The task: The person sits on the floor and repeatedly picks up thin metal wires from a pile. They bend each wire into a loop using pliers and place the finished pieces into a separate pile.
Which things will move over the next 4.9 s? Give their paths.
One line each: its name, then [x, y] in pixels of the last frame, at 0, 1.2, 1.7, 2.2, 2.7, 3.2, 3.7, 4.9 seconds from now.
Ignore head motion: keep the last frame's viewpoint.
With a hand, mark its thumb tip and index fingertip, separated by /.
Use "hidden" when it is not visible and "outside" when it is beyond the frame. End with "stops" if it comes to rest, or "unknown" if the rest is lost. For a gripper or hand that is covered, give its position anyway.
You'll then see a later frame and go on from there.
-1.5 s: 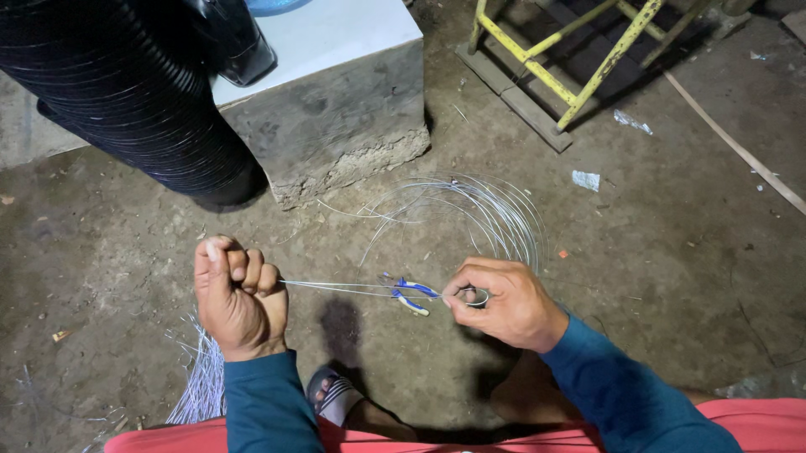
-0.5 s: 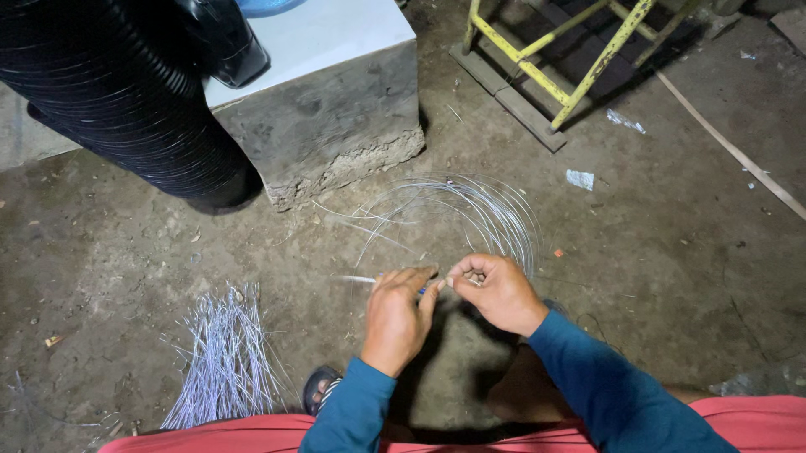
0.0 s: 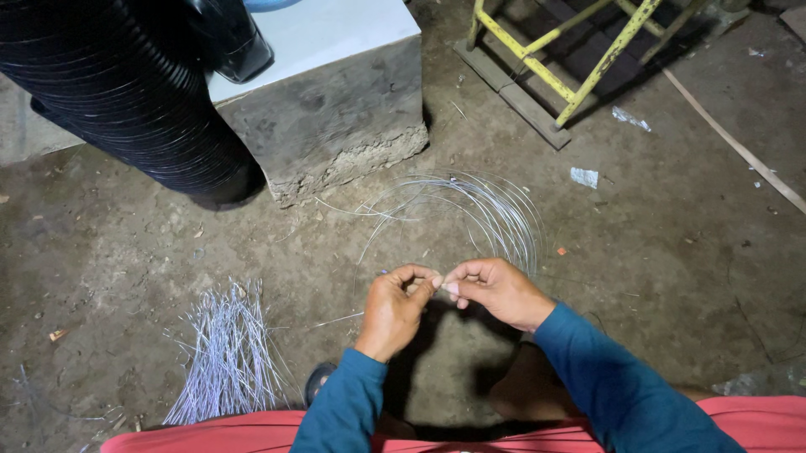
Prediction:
thin silver wire: [409, 287] [414, 239] [458, 299] [399, 228] [446, 285] [451, 295] [483, 274] [312, 275]
left hand: [435, 283]/[437, 282] [444, 292]/[441, 307] [450, 303]/[446, 310] [451, 300]/[448, 306] [452, 308]/[454, 316] [440, 301]/[445, 283] [448, 301]/[451, 303] [313, 295]/[313, 294]
right hand: [450, 287]/[443, 289] [465, 307]/[463, 291] [466, 301]/[462, 307] [475, 305]/[474, 295] [472, 313]/[471, 307] [466, 299]/[468, 294] [526, 217]/[528, 229] [482, 257]/[482, 249]

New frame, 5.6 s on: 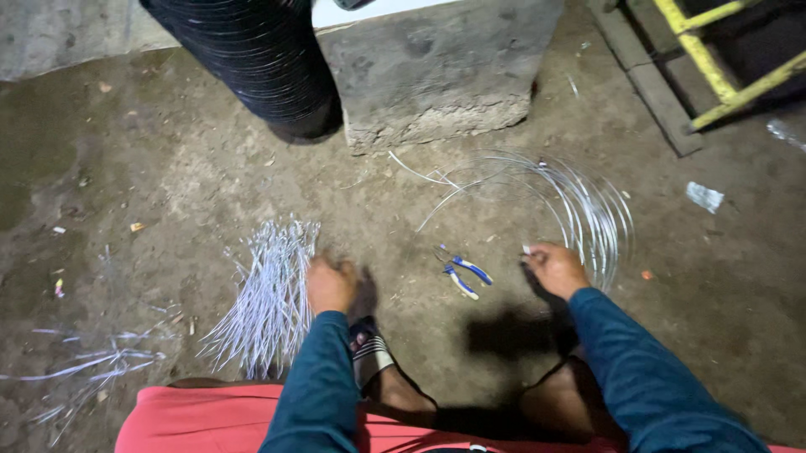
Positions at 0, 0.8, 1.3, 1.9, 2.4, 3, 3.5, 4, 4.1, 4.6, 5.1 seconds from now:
thin silver wire: hidden [374, 281] [465, 325] [442, 321] [423, 272] [454, 268] [424, 288] [393, 271] [379, 268] [370, 278] [376, 267]
left hand: [344, 262]/[322, 255] [309, 233]/[314, 227] [370, 235]/[376, 227] [377, 234]/[386, 226] [413, 242]/[421, 238] [452, 264]/[461, 263] [412, 252]/[425, 245] [341, 215]/[350, 210] [304, 214]/[317, 211] [250, 221]/[261, 215] [264, 209]/[276, 203]
right hand: [524, 258]/[528, 251] [497, 275]/[502, 266] [538, 245]/[535, 218] [445, 321]/[429, 307] [460, 297]/[458, 283] [469, 274]/[465, 250] [430, 295]/[429, 289] [439, 291]/[438, 285] [445, 294]/[445, 287] [474, 309]/[470, 295] [472, 300]/[474, 294]

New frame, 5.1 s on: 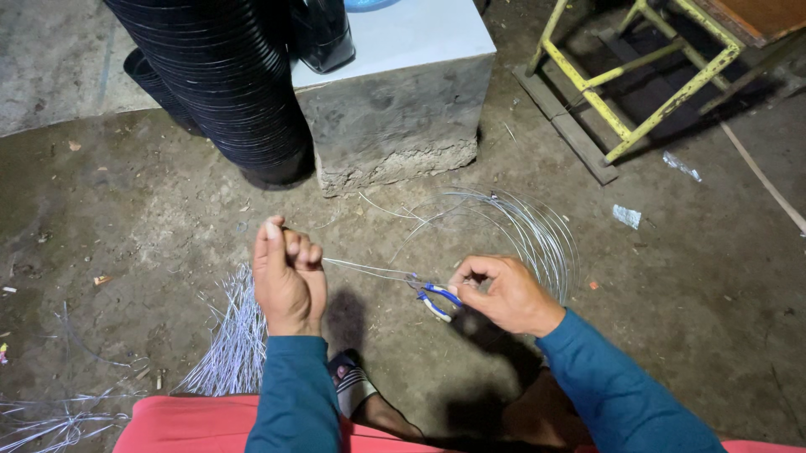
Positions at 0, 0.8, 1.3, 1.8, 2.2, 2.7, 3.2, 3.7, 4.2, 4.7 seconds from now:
thin silver wire: [371, 269] [396, 252] [398, 251] [391, 248] [420, 244] [424, 244] [444, 262] [428, 246] [439, 254] [474, 345]
left hand: [269, 226]/[280, 220] [446, 281]/[445, 277] [439, 284]/[438, 284] [440, 284]/[441, 285] [440, 293]/[435, 292] [450, 292]/[450, 299] [461, 301]/[455, 312] [453, 300]/[449, 302] [455, 304]/[452, 311] [467, 346]/[471, 355]
right hand: [456, 290]/[457, 287] [454, 287]/[459, 289] [454, 287]/[449, 292] [454, 286]/[453, 292] [460, 299]/[461, 294] [475, 305]/[472, 288] [471, 305]/[470, 306] [476, 303]/[470, 304] [471, 304]/[468, 305] [496, 369]/[488, 354]

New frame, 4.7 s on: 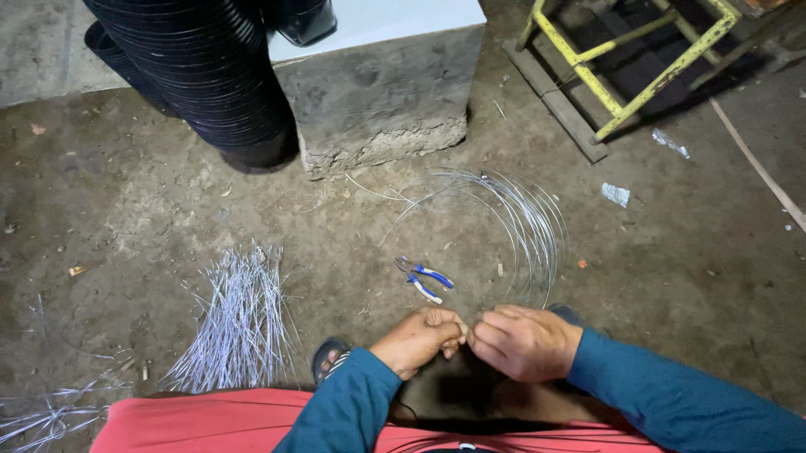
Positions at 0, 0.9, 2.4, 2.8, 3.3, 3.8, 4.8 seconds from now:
thin silver wire: [467, 331] [497, 293] hidden hidden hidden hidden hidden
thin silver wire: hidden hidden hidden hidden hidden [539, 211] [508, 314]
left hand: [460, 332]/[465, 341] [479, 310]/[481, 320] [269, 332]/[257, 333] [223, 334]/[199, 334] [324, 293]/[284, 271] [399, 267]/[390, 256] [380, 255]/[385, 243]
right hand: [490, 354]/[482, 340] [513, 269]/[508, 277] [547, 307]/[543, 296] [525, 245]/[520, 231] [531, 239]/[533, 231] [548, 218]/[537, 211] [528, 252]/[520, 237]

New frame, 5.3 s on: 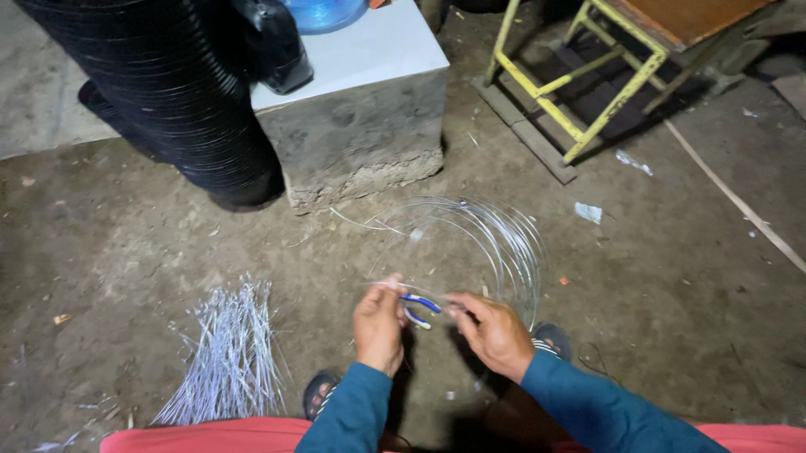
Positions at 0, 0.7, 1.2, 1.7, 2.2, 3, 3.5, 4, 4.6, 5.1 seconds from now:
thin silver wire: [441, 298] [412, 310] [423, 312] [424, 306] [425, 312] [410, 335] [407, 318] [382, 314] [349, 325] [363, 280]
left hand: [392, 285]/[401, 279] [415, 293]/[417, 285] [431, 301]/[432, 293] [432, 301]/[431, 295] [434, 304]/[439, 295] [398, 287]/[404, 284] [392, 283]/[400, 280] [317, 269]/[318, 261] [192, 304]/[201, 302] [256, 265]/[260, 247]
right hand: [456, 313]/[449, 298] [449, 305]/[453, 267] [458, 286]/[457, 251] [447, 290]/[448, 274] [446, 291]/[446, 278] [416, 327]/[415, 310] [410, 319]/[405, 321] [429, 330]/[431, 329] [452, 340]/[455, 335] [447, 319]/[448, 324]

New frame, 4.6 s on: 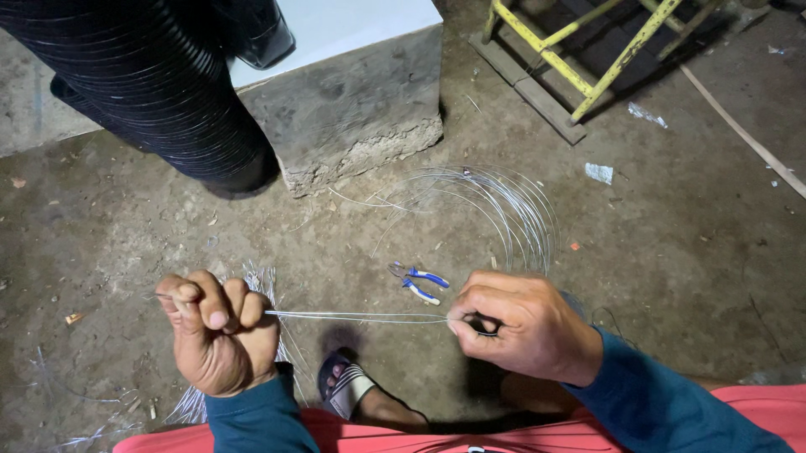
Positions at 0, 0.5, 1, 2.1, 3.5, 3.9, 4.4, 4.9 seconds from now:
thin silver wire: [346, 316] [362, 263] [397, 251] [382, 262] [419, 330] [394, 276] [405, 292] [420, 327]
left hand: [178, 304]/[188, 301] [247, 255]/[250, 236] [436, 293]/[427, 274] [434, 292]/[439, 293] [417, 337]/[419, 341] [389, 326]/[388, 324] [403, 326]/[397, 326] [421, 342]/[425, 346]
right hand: [458, 325]/[461, 320] [453, 299]/[454, 303] [452, 287]/[453, 292] [450, 292]/[450, 300] [446, 359]/[423, 339] [430, 330]/[429, 321] [427, 329]/[427, 327] [445, 370]/[425, 346]

